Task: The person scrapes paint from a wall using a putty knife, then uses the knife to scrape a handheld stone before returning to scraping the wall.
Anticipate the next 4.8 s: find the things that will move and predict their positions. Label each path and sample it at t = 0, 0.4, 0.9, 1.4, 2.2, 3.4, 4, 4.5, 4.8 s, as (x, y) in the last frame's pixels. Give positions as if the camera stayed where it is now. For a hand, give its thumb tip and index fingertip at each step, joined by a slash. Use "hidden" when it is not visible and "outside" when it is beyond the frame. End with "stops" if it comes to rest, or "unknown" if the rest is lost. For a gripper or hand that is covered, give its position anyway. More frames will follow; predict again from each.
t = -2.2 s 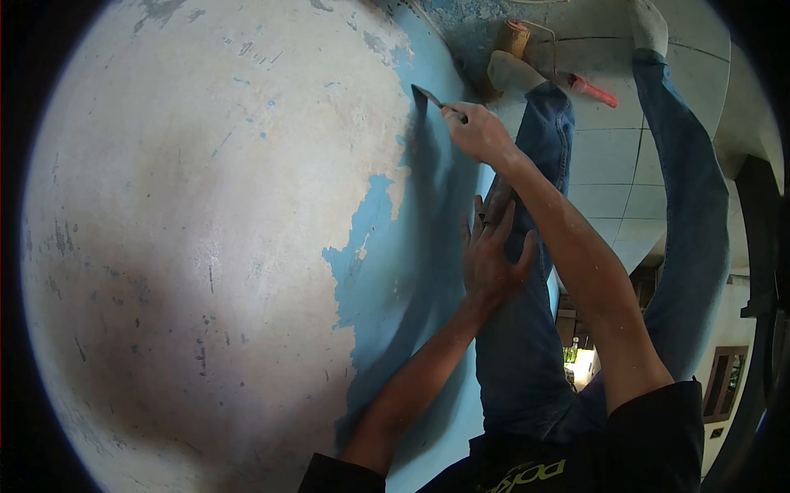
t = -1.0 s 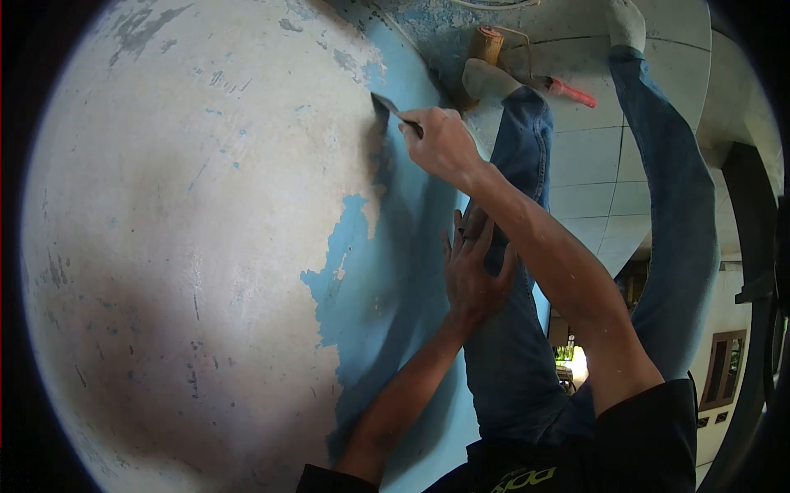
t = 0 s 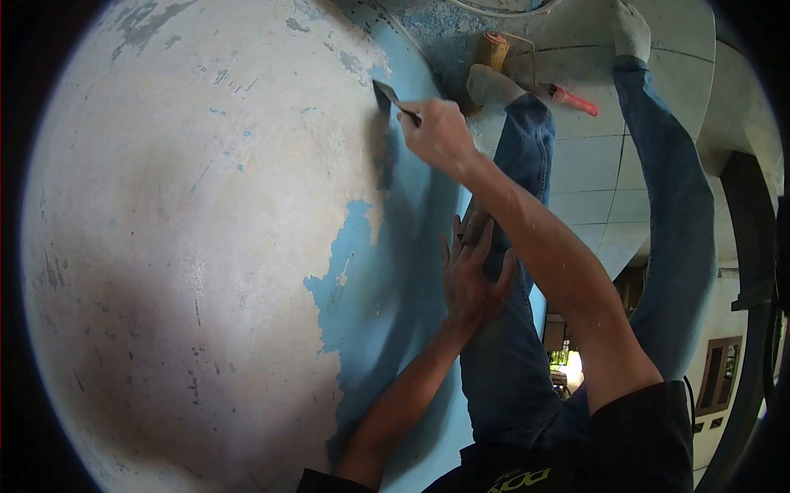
metal putty knife with dark handle: (396, 102) (396, 102) (426, 113) (411, 128) (400, 121) (396, 83) (391, 96) (396, 95) (394, 79)
right hand: (404, 124)/(402, 109) (406, 118)/(405, 104) (433, 118)/(431, 122) (420, 145)/(419, 132) (406, 133)/(404, 133) (400, 97)/(397, 95) (404, 108)/(397, 105) (402, 104)/(404, 109) (400, 93)/(401, 98)

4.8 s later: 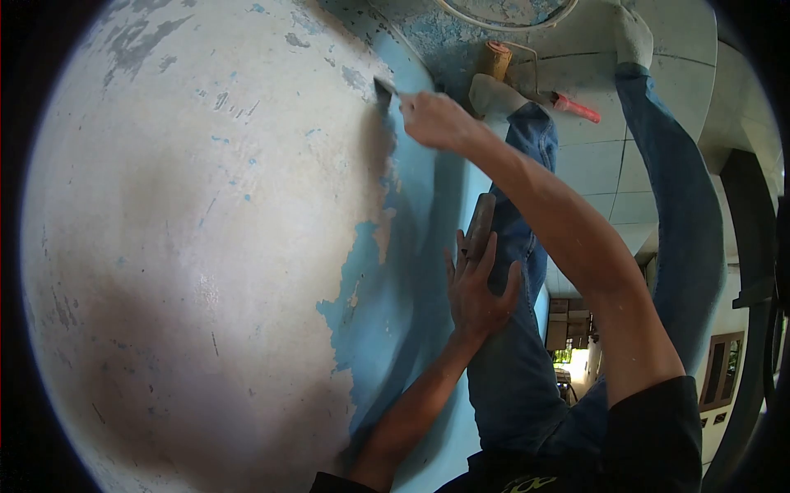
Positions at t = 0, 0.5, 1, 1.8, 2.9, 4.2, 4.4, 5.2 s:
metal putty knife with dark handle: (397, 94) (411, 137) (402, 122) (403, 131) (411, 119) (413, 143) (421, 146) (535, 358)
oblong gray-brown sharpening stone: (480, 227) (479, 234) (479, 228) (480, 234) (478, 225) (480, 230) (493, 234) (484, 341)
left hand: (516, 268)/(492, 231) (515, 266)/(491, 228) (514, 268)/(492, 231) (516, 268)/(493, 232) (513, 267)/(491, 231) (515, 266)/(493, 231) (522, 269)/(504, 236) (456, 386)/(461, 335)
right hand: (404, 109)/(405, 113) (421, 148)/(411, 138) (417, 137)/(407, 131) (416, 141)/(407, 133) (423, 131)/(416, 127) (430, 155)/(416, 145) (438, 159)/(429, 146) (559, 376)/(531, 356)

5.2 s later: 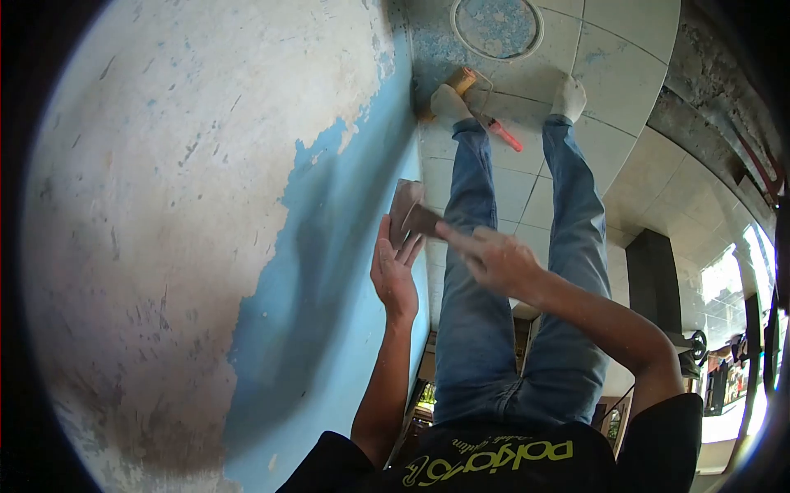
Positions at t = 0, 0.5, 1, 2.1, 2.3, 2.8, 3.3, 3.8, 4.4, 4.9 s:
metal putty knife with dark handle: (442, 230) (448, 249) (434, 240) (418, 252) (426, 247) (428, 247) (432, 257) (422, 268) (423, 259) (431, 259)
oblong gray-brown sharpening stone: (405, 212) (397, 215) (403, 208) (373, 224) (371, 232) (371, 227) (381, 232) (372, 234) (374, 236) (379, 235)
left hand: (376, 239)/(385, 214) (356, 247)/(372, 214) (366, 248)/(370, 218) (349, 272)/(354, 231) (347, 285)/(354, 237) (331, 298)/(353, 236) (326, 298)/(355, 237) (324, 296)/(351, 240) (317, 286)/(350, 239) (329, 290)/(357, 239)
right hand: (460, 255)/(440, 226) (460, 254)/(452, 273) (442, 249)/(454, 276) (452, 286)/(425, 244) (451, 286)/(426, 247) (462, 289)/(427, 253) (462, 295)/(431, 263) (460, 286)/(430, 257) (457, 294)/(418, 274) (462, 293)/(434, 266)

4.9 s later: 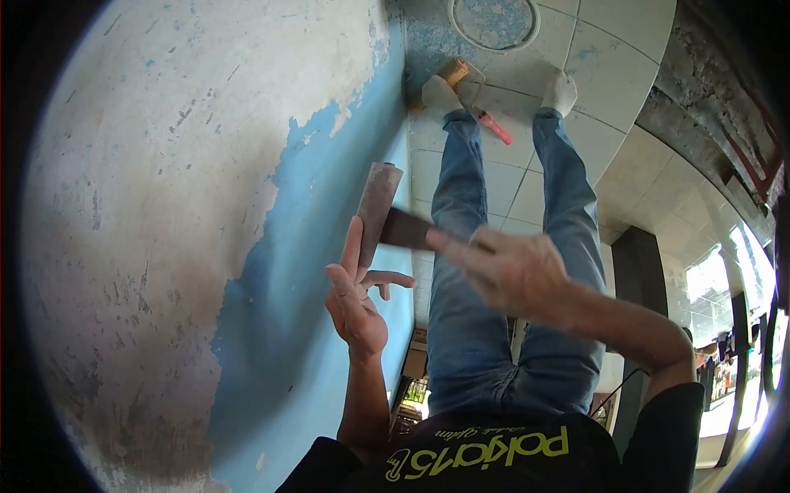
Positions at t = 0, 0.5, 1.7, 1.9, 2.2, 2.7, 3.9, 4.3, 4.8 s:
metal putty knife with dark handle: (430, 237) (432, 219) (422, 261) (423, 251) (429, 239) (435, 224) (438, 231) (483, 183) (405, 122)
oblong gray-brown sharpening stone: (375, 211) (382, 218) (377, 211) (371, 204) (373, 204) (378, 201) (382, 206) (346, 212) (425, 207)
left hand: (322, 266)/(351, 217) (322, 267)/(358, 222) (317, 264)/(350, 217) (314, 259)/(347, 213) (317, 257)/(351, 211) (314, 253)/(353, 210) (325, 262)/(364, 216) (359, 247)/(342, 218) (458, 228)/(447, 194)
right hand: (461, 273)/(432, 244) (453, 267)/(426, 241) (454, 275)/(430, 250) (456, 270)/(432, 240) (458, 263)/(438, 231) (465, 252)/(443, 220) (467, 265)/(441, 233) (487, 208)/(480, 170) (408, 143)/(406, 115)

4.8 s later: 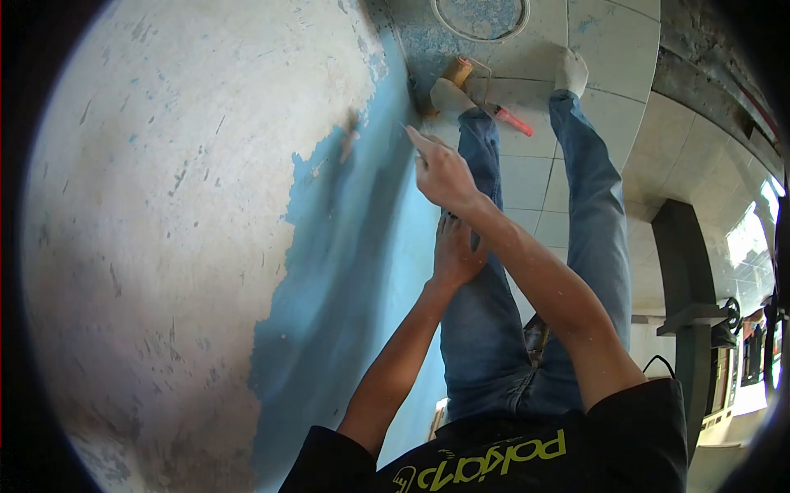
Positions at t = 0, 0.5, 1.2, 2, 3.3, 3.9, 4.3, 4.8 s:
metal putty knife with dark handle: (412, 136) (386, 91) (386, 92) (386, 90) (384, 72) (390, 63) (389, 66) (384, 79)
oblong gray-brown sharpening stone: (451, 219) (436, 186) (423, 178) (423, 176) (426, 169) stops
left hand: (488, 236)/(471, 202) (464, 218)/(452, 188) (448, 207)/(436, 177) (450, 204)/(433, 177) (451, 200)/(434, 173) stops
right hand: (420, 157)/(412, 128) (394, 105)/(391, 97) (393, 106)/(389, 97) (396, 99)/(389, 92) (393, 85)/(387, 79) (395, 74)/(389, 69) (397, 76)/(392, 71) (394, 84)/(388, 78)

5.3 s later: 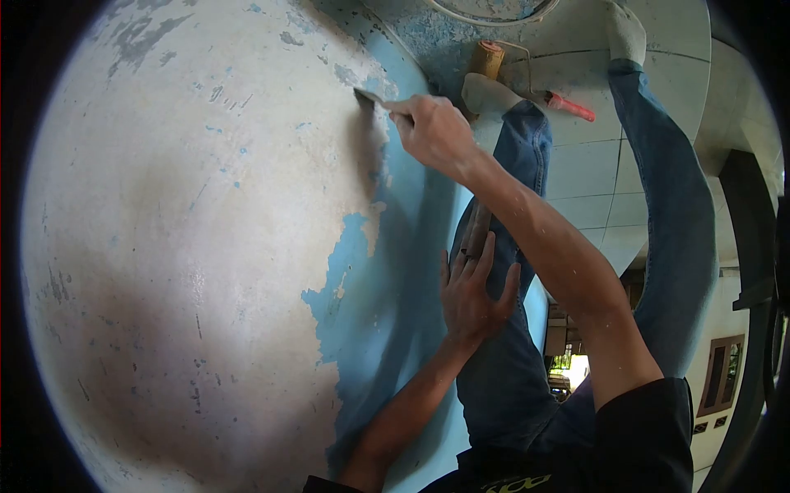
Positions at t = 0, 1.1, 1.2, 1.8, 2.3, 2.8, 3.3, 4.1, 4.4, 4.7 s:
metal putty knife with dark handle: (383, 104) (407, 118) (407, 108) (406, 107) (408, 113) (406, 101) (407, 137) (406, 131) (407, 138) (402, 133)
right hand: (402, 119)/(391, 110) (421, 125)/(412, 116) (417, 119)/(408, 111) (420, 113)/(410, 105) (424, 118)/(413, 110) (422, 115)/(411, 105) (422, 148)/(410, 138) (418, 137)/(405, 129) stops

